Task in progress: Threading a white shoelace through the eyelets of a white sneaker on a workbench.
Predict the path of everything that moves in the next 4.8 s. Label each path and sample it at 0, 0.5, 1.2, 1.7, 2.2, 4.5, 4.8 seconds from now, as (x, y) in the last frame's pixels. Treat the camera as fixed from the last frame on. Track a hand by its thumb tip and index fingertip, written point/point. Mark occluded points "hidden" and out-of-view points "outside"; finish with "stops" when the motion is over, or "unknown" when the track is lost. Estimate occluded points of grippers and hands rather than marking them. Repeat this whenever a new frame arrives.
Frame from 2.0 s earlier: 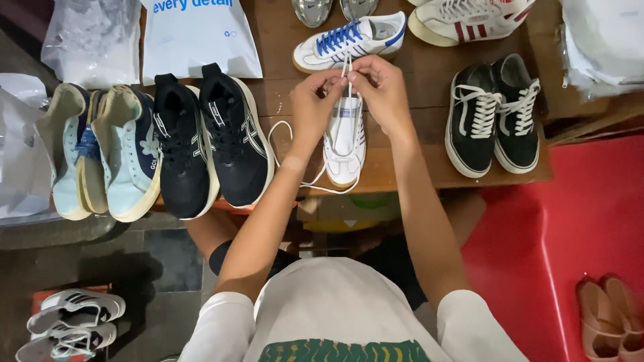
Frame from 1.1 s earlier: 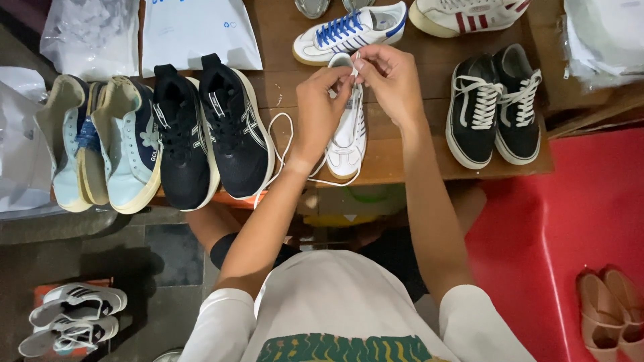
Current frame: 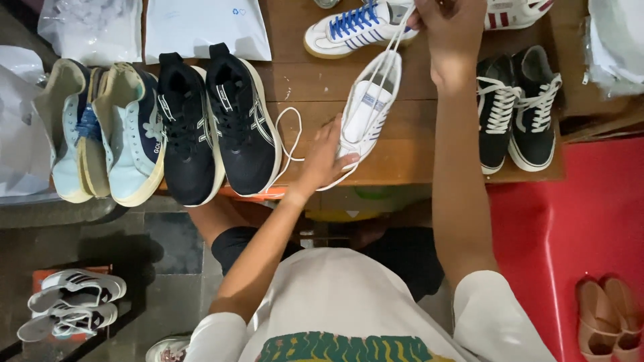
white sneaker with blue tongue label: (366, 116) (390, 123) (390, 123) (390, 123) (369, 134) stops
white shoelace: (370, 90) (375, 113) (353, 123) (342, 127) (334, 131) (411, 96) (358, 98)
left hand: (358, 157)/(340, 116) (370, 175)/(344, 113) (296, 71)/(317, 56) (337, 140)/(337, 129) (343, 170)/(325, 132) (360, 112)/(362, 113) (347, 98)/(347, 103)
right hand: outside (427, 52)/(425, 56) (427, 70)/(425, 70) (425, 68)/(427, 68) (413, 88)/(414, 87) unknown

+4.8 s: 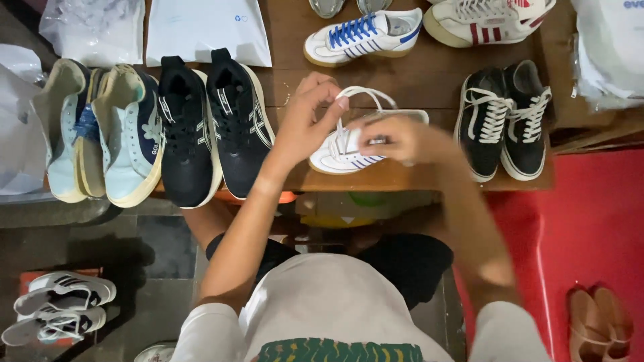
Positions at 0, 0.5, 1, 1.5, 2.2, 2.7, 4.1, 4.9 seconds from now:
white sneaker with blue tongue label: (364, 142) (371, 142) (366, 138) (363, 121) (359, 115) (354, 130) (357, 115) (357, 115)
white shoelace: (357, 103) (376, 105) (364, 97) (341, 88) (336, 90) (299, 138) (349, 133) (345, 112)
left hand: (347, 102)/(347, 107) (348, 164)/(330, 127) (346, 163)/(329, 133) (359, 163)/(335, 159) (363, 156)/(332, 128) (349, 140)/(345, 118) (325, 133)/(329, 132) (292, 136)/(299, 134)
right hand: (362, 150)/(361, 147) (363, 117)/(359, 119) (358, 104)/(354, 104) (323, 112)/(318, 111) (340, 107)/(334, 106) (304, 81)/(303, 88) (378, 139)/(397, 102) (419, 70)/(415, 68)

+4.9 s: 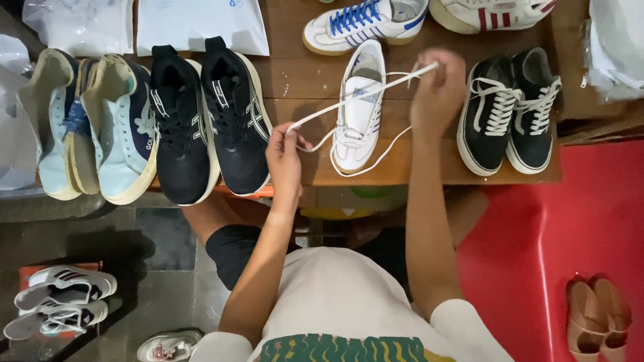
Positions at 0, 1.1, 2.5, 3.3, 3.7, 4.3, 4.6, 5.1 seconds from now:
white shoelace: (347, 105) (348, 134) (352, 136) (363, 137) (380, 135) (359, 149) (362, 142) (337, 146)
left hand: (292, 130)/(299, 127) (340, 149)/(349, 132) (334, 143)/(337, 148) (370, 139)/(376, 143) (322, 154)/(327, 156) (310, 122)/(315, 114) (319, 127)/(321, 117) (340, 135)/(338, 128)
right hand: (426, 60)/(421, 58) (350, 141)/(350, 119) (381, 130)/(380, 125) (372, 148)/(365, 123) (464, 120)/(452, 129) (423, 199)/(407, 198) (419, 148)/(419, 140) (352, 133)/(351, 124)

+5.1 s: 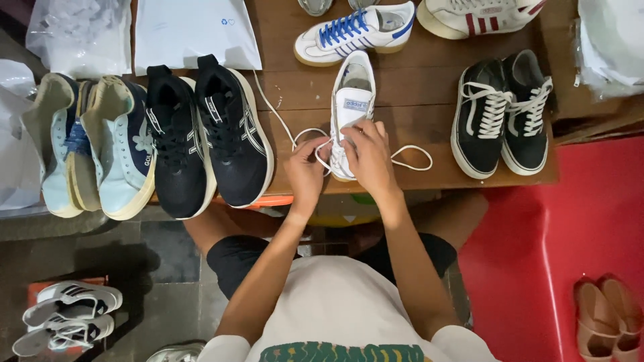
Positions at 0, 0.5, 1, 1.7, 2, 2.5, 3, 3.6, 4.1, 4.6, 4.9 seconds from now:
white shoelace: (330, 156) (330, 156) (330, 155) (331, 159) (336, 160) (347, 142) (375, 138) (352, 142) (336, 142) (334, 138) (343, 143)
left hand: (332, 145)/(330, 139) (329, 147)/(329, 149) (328, 145)/(331, 147) (332, 144)/(331, 139) (338, 144)/(334, 119) (336, 141)/(338, 121) (339, 143)/(341, 123) (319, 136)/(324, 130) (304, 145)/(312, 146) (295, 124)/(296, 125) (334, 135)/(342, 135)
right hand: (344, 143)/(342, 135) (343, 142)/(340, 140) (343, 142)/(339, 139) (341, 142)/(338, 140) (344, 142)/(341, 141) (371, 120)/(372, 130) (570, 125)/(578, 112) (426, 122)/(436, 115) (367, 140)/(362, 140) stops

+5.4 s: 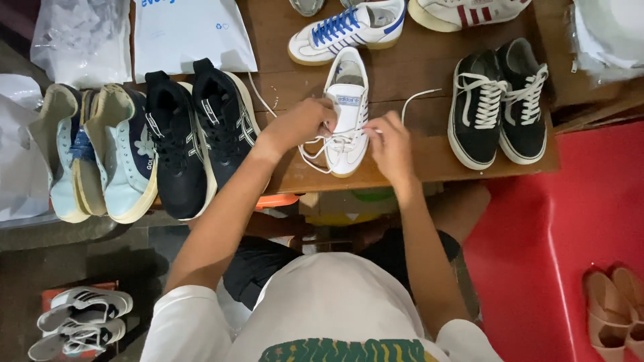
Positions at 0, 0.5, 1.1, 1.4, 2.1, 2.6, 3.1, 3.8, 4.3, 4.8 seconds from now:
white shoelace: (342, 136) (366, 132) (345, 139) (344, 140) (342, 140) (341, 139) (344, 139) stops
left hand: (330, 137)/(329, 135) (332, 131)/(334, 132) (334, 139)/(331, 135) (333, 140)/(330, 134) (323, 128)/(328, 131) (327, 139)/(333, 135) (334, 140)/(334, 133) (359, 96)/(355, 88) (347, 82)/(350, 86) (326, 136)/(322, 109)
right hand: (370, 127)/(370, 129) (469, 112)/(469, 117) (352, 140)/(349, 140) (353, 140)/(351, 142) (354, 139)/(349, 138) (352, 138)/(351, 139) (363, 136)/(361, 137) (363, 135)/(362, 135) (366, 131)/(364, 132) (386, 141)/(384, 136)

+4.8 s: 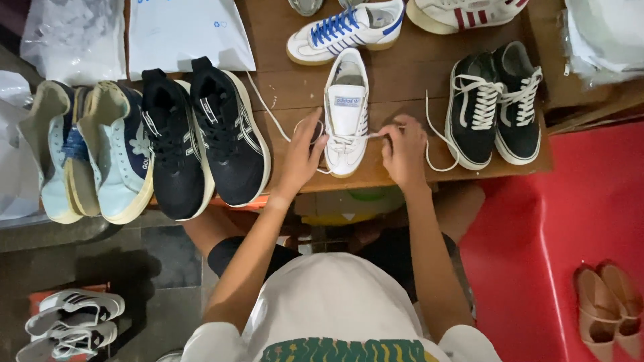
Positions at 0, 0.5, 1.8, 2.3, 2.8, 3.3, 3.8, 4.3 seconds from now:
white shoelace: (347, 139) (345, 141) (310, 102) (314, 132) (305, 140) (317, 129) (335, 141) (368, 155)
left hand: (326, 137)/(323, 110) (316, 165)/(315, 149) (246, 17)/(253, 6) (341, 138)/(326, 92) (278, 91)/(256, 70) (323, 136)/(341, 123) (315, 131)/(335, 126) (360, 147)/(392, 135)
right hand: (385, 142)/(383, 137) (400, 141)/(397, 130) (334, 153)/(330, 141) (338, 164)/(328, 158) (329, 181)/(327, 169) (335, 166)/(330, 163) (384, 154)/(379, 147) (423, 156)/(419, 157)

